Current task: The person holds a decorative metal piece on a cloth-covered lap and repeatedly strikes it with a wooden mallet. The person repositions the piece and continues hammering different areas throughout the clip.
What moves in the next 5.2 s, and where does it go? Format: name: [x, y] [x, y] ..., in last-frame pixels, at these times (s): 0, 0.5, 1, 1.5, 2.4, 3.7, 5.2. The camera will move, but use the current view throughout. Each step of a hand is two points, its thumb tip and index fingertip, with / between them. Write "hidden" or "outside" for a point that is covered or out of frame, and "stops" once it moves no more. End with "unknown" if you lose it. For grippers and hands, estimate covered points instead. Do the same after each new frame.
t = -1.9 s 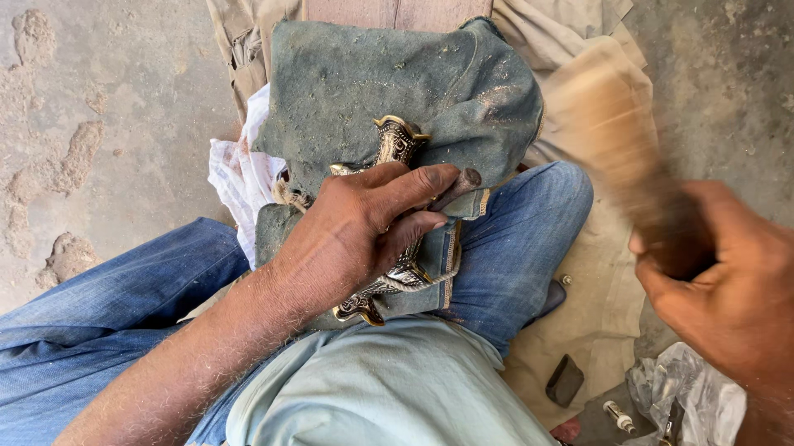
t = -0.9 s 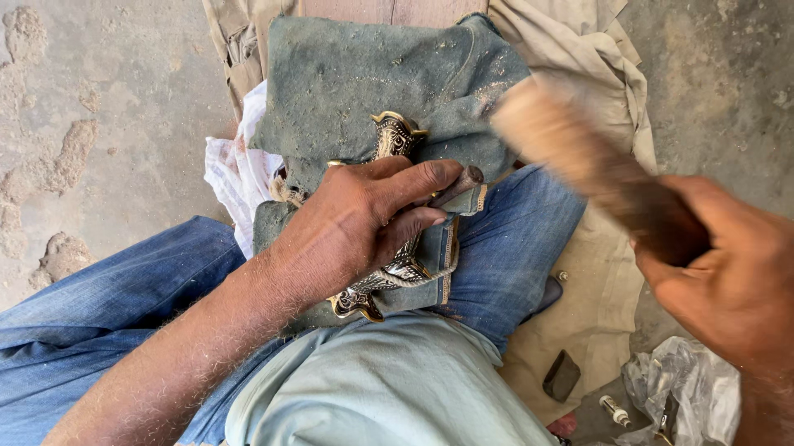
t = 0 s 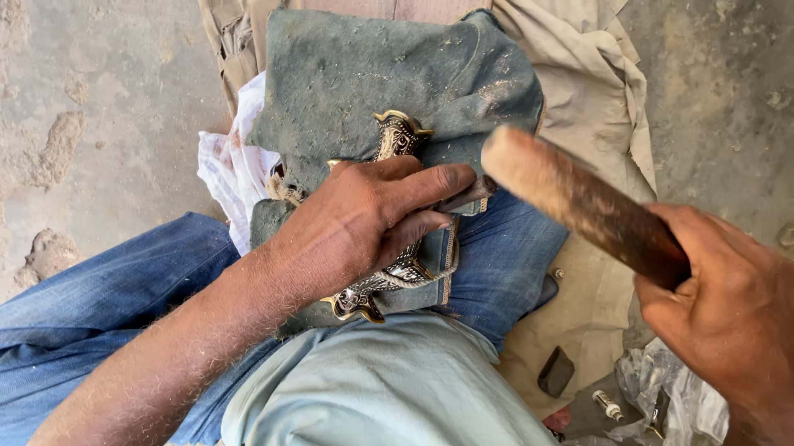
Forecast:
wooden mallet stick: [586, 206] [594, 236] [734, 205] [745, 197] [732, 140] [594, 216] [585, 223]
small metal chisel: [464, 198] [459, 207] [424, 166] [445, 172] [452, 181] [460, 207] [469, 213]
left hand: [451, 222]/[474, 169] [440, 230]/[464, 185] [427, 205]/[422, 165] [439, 206]/[449, 150] [442, 213]/[452, 160] [450, 235]/[481, 185] [449, 235]/[492, 186]
right hand: [638, 276]/[641, 223] [642, 281]/[661, 233] [646, 259]/[699, 191] [657, 221]/[684, 168] [643, 221]/[667, 186] [615, 275]/[635, 236] [602, 265]/[610, 231]

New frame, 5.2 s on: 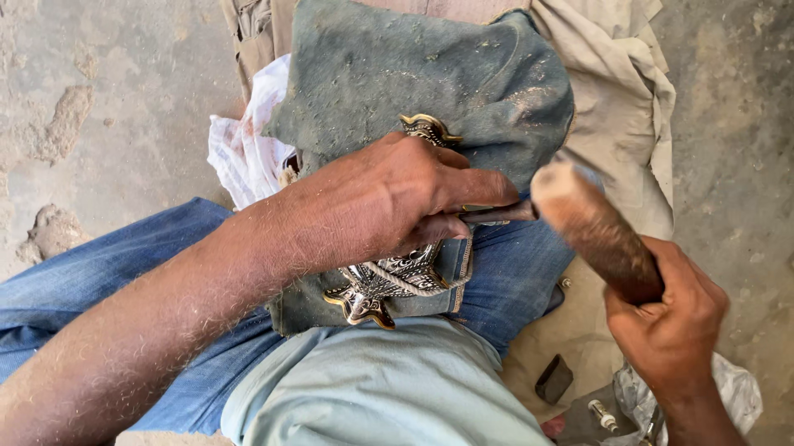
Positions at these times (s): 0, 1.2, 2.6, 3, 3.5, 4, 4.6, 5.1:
wooden mallet stick: [598, 234] [716, 247] [667, 207] [724, 250] [606, 244] [596, 247] [581, 240] [604, 238]
small metal chisel: [496, 214] [493, 208] [486, 204] [486, 212] [494, 220] [491, 222] [479, 220] [455, 149]
left hand: [473, 235]/[523, 188] [465, 233]/[520, 185] [465, 228]/[506, 182] [469, 233]/[518, 195] [468, 242]/[524, 205] [465, 244]/[525, 205] [452, 226]/[507, 202] [448, 187]/[458, 146]
right hand: [611, 277]/[623, 244] [619, 260]/[653, 235] [621, 273]/[631, 254] [614, 262]/[641, 248] [618, 269]/[636, 256] [604, 286]/[618, 267] [590, 282]/[604, 260] [551, 281]/[572, 254]

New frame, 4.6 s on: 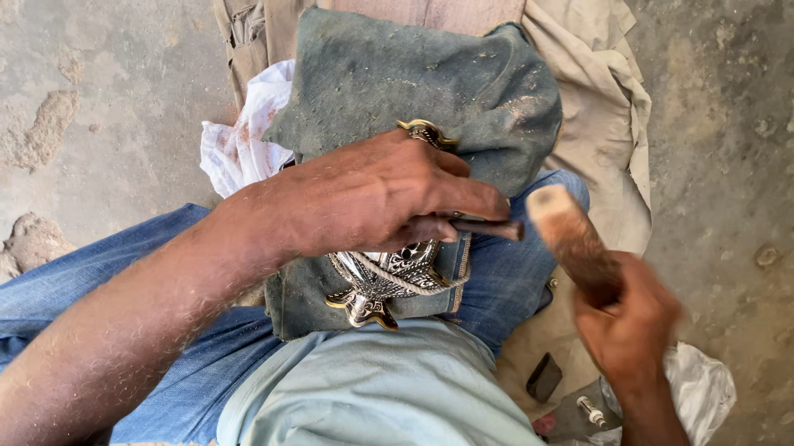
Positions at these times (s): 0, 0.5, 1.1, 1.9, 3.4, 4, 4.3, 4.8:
wooden mallet stick: [574, 245] [595, 243] [705, 140] [704, 145] [719, 175] [591, 205] [614, 200] [610, 197]
small metal chisel: [484, 228] [463, 158] [483, 159] [477, 151] [480, 161] [486, 174] stops
left hand: [457, 234]/[512, 211] [455, 196]/[467, 156] [470, 193]/[490, 139] [458, 194]/[474, 141] [455, 202]/[487, 144] [463, 204]/[502, 150] stops
right hand: [583, 286]/[597, 266] [545, 286]/[565, 259] [626, 236]/[664, 190] [626, 216]/[651, 194] [613, 240]/[639, 206] [609, 266]/[645, 214] [604, 267]/[645, 216] [596, 259]/[628, 234]

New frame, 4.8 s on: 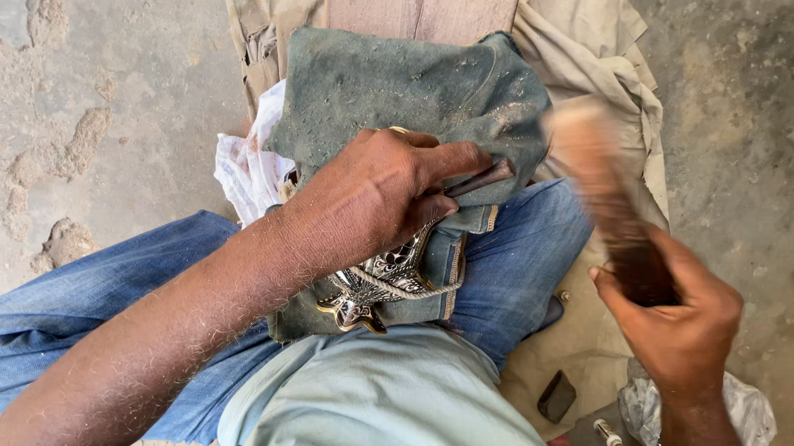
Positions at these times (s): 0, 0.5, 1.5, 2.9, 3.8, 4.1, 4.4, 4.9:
wooden mallet stick: [610, 202] [707, 222] [643, 113] [719, 267] [734, 155] [742, 202] [695, 152] [625, 173]
small metal chisel: [476, 182] [479, 162] [463, 154] [448, 177] [454, 169] [461, 173] [461, 178] [458, 179]
left hand: [453, 209]/[490, 158] [464, 203]/[480, 151] [448, 197]/[459, 147] [447, 213]/[453, 169] [449, 204]/[460, 152] stops
right hand: [599, 265]/[631, 239] [619, 267]/[657, 223] [625, 218]/[646, 152] [609, 309]/[640, 270] [623, 220]/[659, 184] [636, 249]/[656, 213] [624, 265]/[626, 196] [640, 254]/[661, 216]

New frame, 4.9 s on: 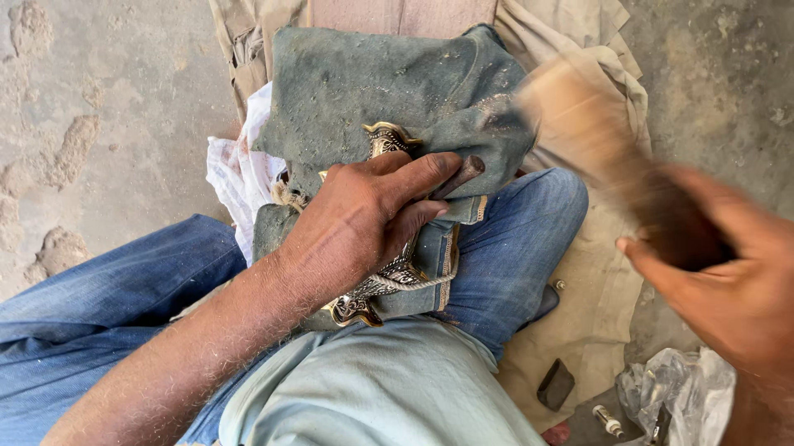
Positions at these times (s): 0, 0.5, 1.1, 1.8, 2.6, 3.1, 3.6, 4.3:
wooden mallet stick: [623, 167] [732, 187] [591, 221] [731, 245] [643, 217] [567, 200] [576, 171] [694, 157]
small metal chisel: [454, 181] [460, 187] [464, 196] [451, 184] [437, 193] [438, 187] [444, 190] [438, 192]
left hand: [446, 211]/[458, 157] [448, 216]/[468, 168] [450, 217]/[475, 172] [440, 212]/[454, 169] [431, 225]/[438, 184] [432, 221]/[441, 172] [436, 219]/[446, 174] [429, 221]/[442, 180]
right hand: [638, 248]/[658, 209] [623, 246]/[665, 187] [605, 272]/[637, 230] [619, 249]/[686, 195] [563, 294]/[590, 264] [612, 249]/[635, 216] [600, 246]/[617, 195] [607, 230]/[623, 206]

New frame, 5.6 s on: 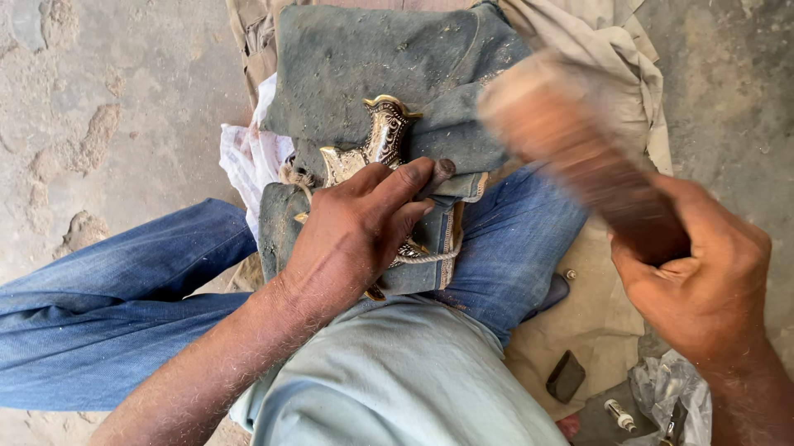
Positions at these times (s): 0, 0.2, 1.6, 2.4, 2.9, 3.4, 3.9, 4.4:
wooden mallet stick: [583, 159] [687, 131] [573, 213] [684, 203] [594, 228] [690, 248] [590, 245] [683, 275]
small metal chisel: [433, 180] [431, 178] [457, 198] [459, 219] [463, 224] [457, 232] [416, 191] [453, 213]
left hand: [426, 213]/[434, 164] [424, 210]/[432, 166] [436, 228]/[457, 184] [446, 237]/[478, 196] [444, 243]/[481, 205] [437, 245]/[479, 207] [414, 221]/[423, 178] [430, 236]/[460, 199]
right hand: [623, 237]/[641, 181] [630, 223]/[649, 176] [613, 257]/[624, 234] [595, 265]/[615, 245] [593, 281]/[606, 266] [571, 282]/[592, 268] [543, 290]/[559, 263] [573, 301]/[601, 277]

